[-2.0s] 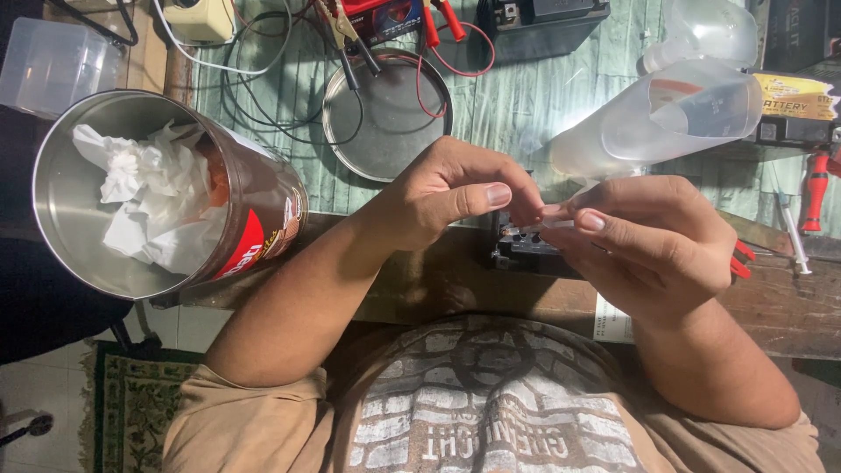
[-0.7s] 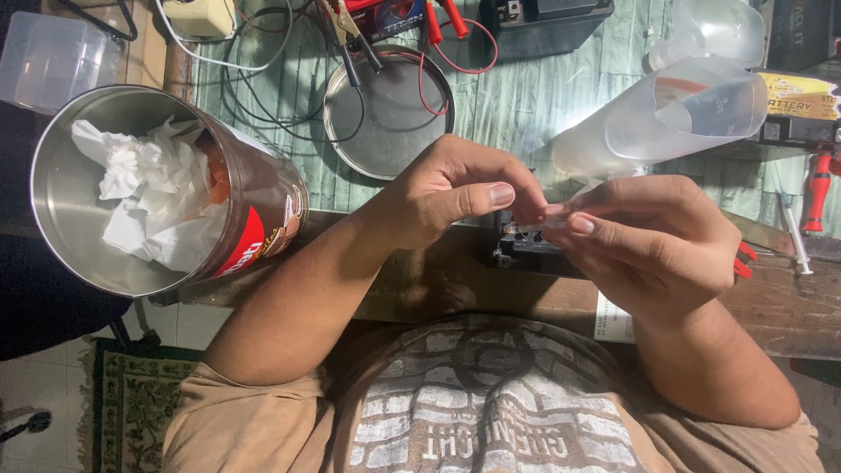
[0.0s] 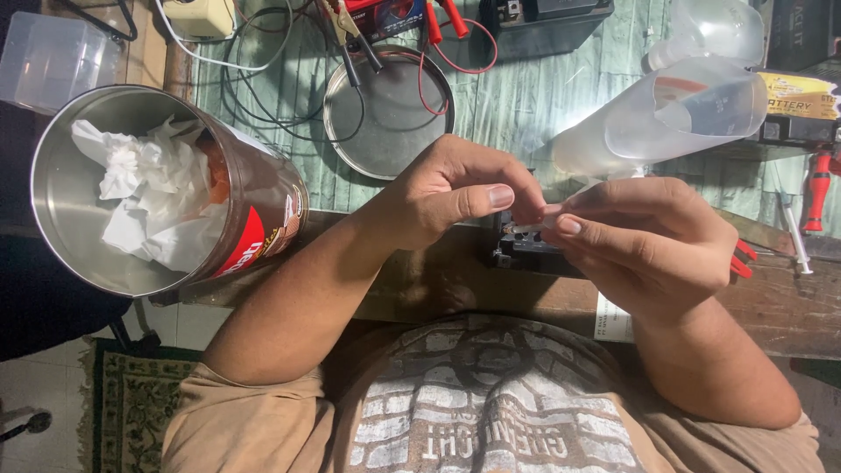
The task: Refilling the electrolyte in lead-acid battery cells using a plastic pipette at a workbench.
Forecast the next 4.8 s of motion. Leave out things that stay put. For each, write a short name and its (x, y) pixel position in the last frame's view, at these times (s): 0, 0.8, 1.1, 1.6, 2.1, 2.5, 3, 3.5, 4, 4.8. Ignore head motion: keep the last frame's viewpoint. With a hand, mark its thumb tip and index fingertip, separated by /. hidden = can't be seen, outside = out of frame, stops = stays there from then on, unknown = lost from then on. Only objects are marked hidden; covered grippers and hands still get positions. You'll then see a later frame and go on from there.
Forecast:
thin clear plastic syringe (pipette): (539, 226) (673, 219) (797, 82) (775, 43) (744, 37) (739, 37) (746, 41) (748, 42) (750, 47) (757, 48)
left hand: (512, 197)/(541, 216) (495, 142)/(516, 152) (599, 149)/(609, 152) (781, 64)/outside (745, 63)/outside (725, 68)/(753, 12) (730, 67)/(750, 19) (735, 66)/(749, 24) (730, 74)/(749, 30) (738, 60)/(737, 41)
right hand: (541, 225)/(567, 215) (747, 207)/(810, 206) outside (773, 40)/(814, 21) (755, 33)/(779, 37) (748, 35)/(766, 38) (753, 34)/(774, 29) (763, 32)/(784, 27) (776, 29)/(789, 26) (796, 28)/(798, 30)

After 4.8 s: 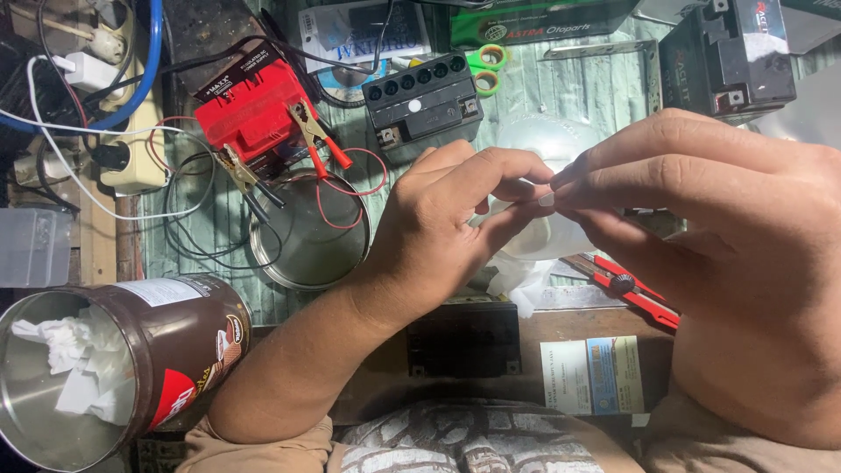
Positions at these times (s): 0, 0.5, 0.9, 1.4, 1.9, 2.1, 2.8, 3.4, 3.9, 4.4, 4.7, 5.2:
thin clear plastic syringe (pipette): (547, 198) (551, 198) (554, 196) (558, 192) (552, 194) (552, 192) (560, 192) (563, 191) (566, 189) (571, 187) (567, 185) (563, 186)
left hand: (549, 197)/(542, 182) (555, 203)/(545, 184) (551, 201)/(544, 179) (551, 209)/(541, 178) (549, 206)/(545, 181) (544, 203)/(541, 181) (551, 208)/(541, 185) (552, 208)/(543, 184) (551, 209)/(540, 185) (551, 210)/(542, 184) stops
right hand: (558, 193)/(556, 200) (564, 193)/(565, 197) (576, 183)/(574, 193) (568, 196)/(612, 110) (546, 197)/(591, 130) (551, 201)/(600, 132) (559, 196)/(611, 130) (555, 187)/(612, 125) (559, 188)/(631, 130) (569, 181)/(639, 125) (567, 176)/(623, 138) (566, 182)/(611, 146)

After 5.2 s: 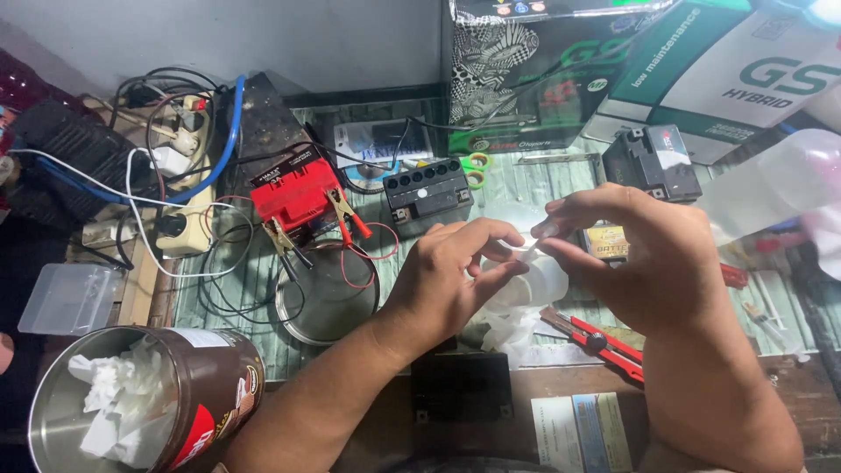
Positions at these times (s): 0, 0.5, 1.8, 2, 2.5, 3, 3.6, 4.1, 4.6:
thin clear plastic syringe (pipette): (535, 246) (536, 248) (530, 271) (574, 305) (596, 412) (473, 443) (465, 404) (465, 392) (461, 384)
left hand: (526, 268)/(517, 249) (524, 268)/(517, 249) (535, 285)/(525, 252) (542, 307)/(533, 277) (524, 372)/(538, 398) (390, 421)/(442, 411) (422, 404)/(436, 384) (422, 385)/(440, 368) (409, 388)/(447, 361)
right hand: (536, 243)/(562, 218) (538, 245)/(570, 218) (534, 280)/(570, 246) (566, 322)/(608, 344) (619, 394)/(642, 399) (463, 413)/(496, 472) (449, 401)/(490, 422) (454, 390)/(486, 405) (453, 378)/(481, 387)

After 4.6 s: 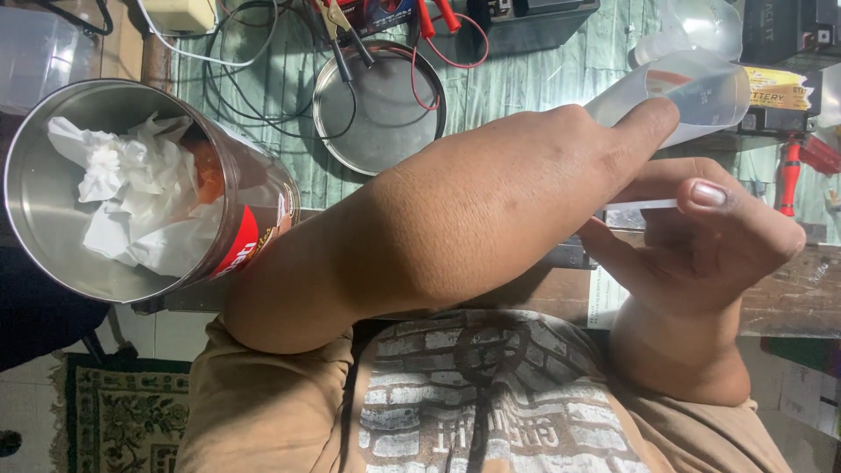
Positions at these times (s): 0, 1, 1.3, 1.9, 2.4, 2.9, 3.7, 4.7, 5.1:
thin clear plastic syringe (pipette): (628, 206) (615, 211) (611, 210) (606, 211) (600, 212) (597, 214) hidden hidden hidden
left hand: (546, 209)/(619, 175) (555, 214)/(616, 179) (548, 221)/(615, 183) (553, 212)/(610, 188) (554, 215)/(611, 186) (560, 219)/(612, 188) (566, 226)/(616, 186) (561, 226)/(625, 178) (561, 230)/(619, 181)
right hand: (575, 212)/(705, 196) (566, 223)/(665, 198) (567, 222)/(656, 202) (568, 214)/(647, 203) (568, 213)/(630, 202) (571, 214)/(616, 203) (574, 215)/(601, 209) (573, 214)/(591, 208) (574, 218)/(586, 213)

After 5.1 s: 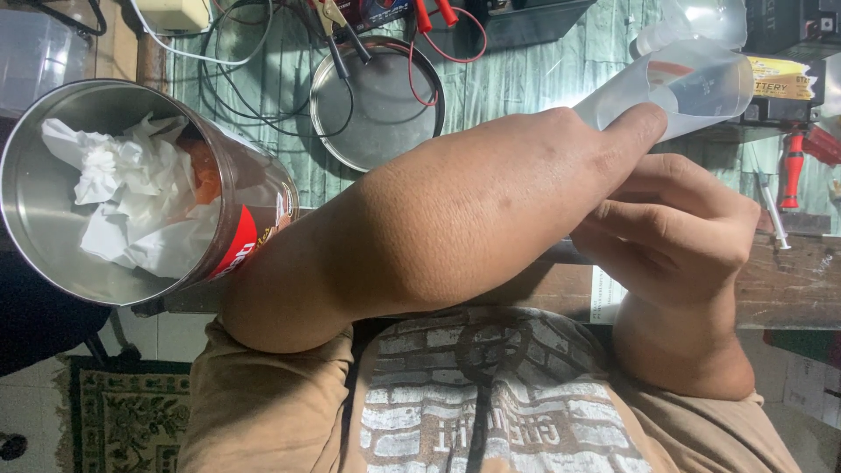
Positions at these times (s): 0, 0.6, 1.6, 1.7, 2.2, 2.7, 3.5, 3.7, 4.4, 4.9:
thin clear plastic syringe (pipette): hidden (615, 194) (763, 31) (749, 27) (741, 19) (735, 24) (742, 24) (744, 23) (755, 19) (759, 21)
left hand: (562, 225)/(620, 173) (588, 190)/(677, 146) (767, 54)/outside (747, 52)/outside (731, 44)/outside (727, 37)/(722, 7) (727, 41)/(714, 22) (732, 37)/(709, 24) (744, 36)/(708, 31) (744, 37)/(705, 29)
right hand: (575, 213)/(587, 207) (597, 206)/(644, 194) (769, 20)/(771, 23) (759, 20)/(759, 27) (762, 20)/(754, 25) (764, 20)/(756, 25) (771, 10)/(782, 21) (775, 8)/(787, 18) outside outside

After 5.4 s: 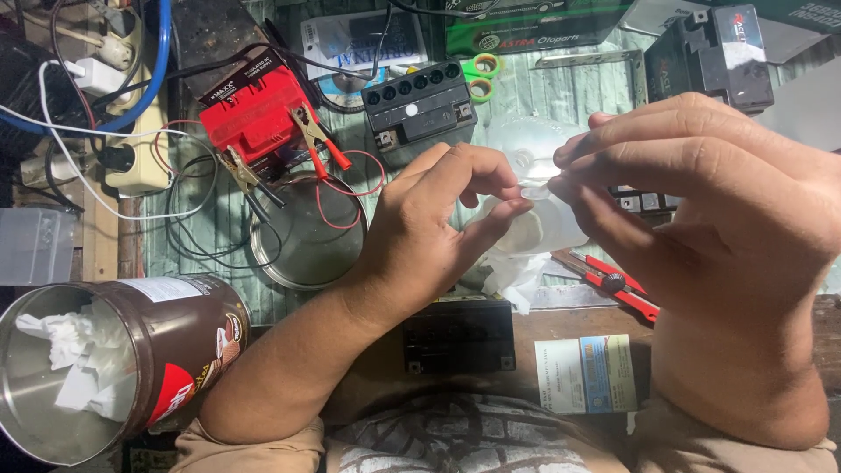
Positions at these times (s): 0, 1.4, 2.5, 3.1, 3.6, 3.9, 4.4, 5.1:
thin clear plastic syringe (pipette): (537, 192) (547, 189) (567, 366) (438, 353) (422, 347) (414, 341) stops
left hand: (527, 201)/(508, 191) (527, 206)/(508, 189) (510, 399)/(464, 419) (425, 366)/(440, 305) (408, 354)/(470, 253) (393, 357)/(439, 289) (392, 354)/(429, 298) (390, 340)/(426, 301)
right hand: (556, 162)/(585, 173) (558, 167)/(592, 161) (598, 321)/(626, 328) (440, 362)/(471, 365) (426, 368)/(418, 353) (421, 359)/(414, 342) (422, 350)/(413, 341) (427, 351)/(410, 345)

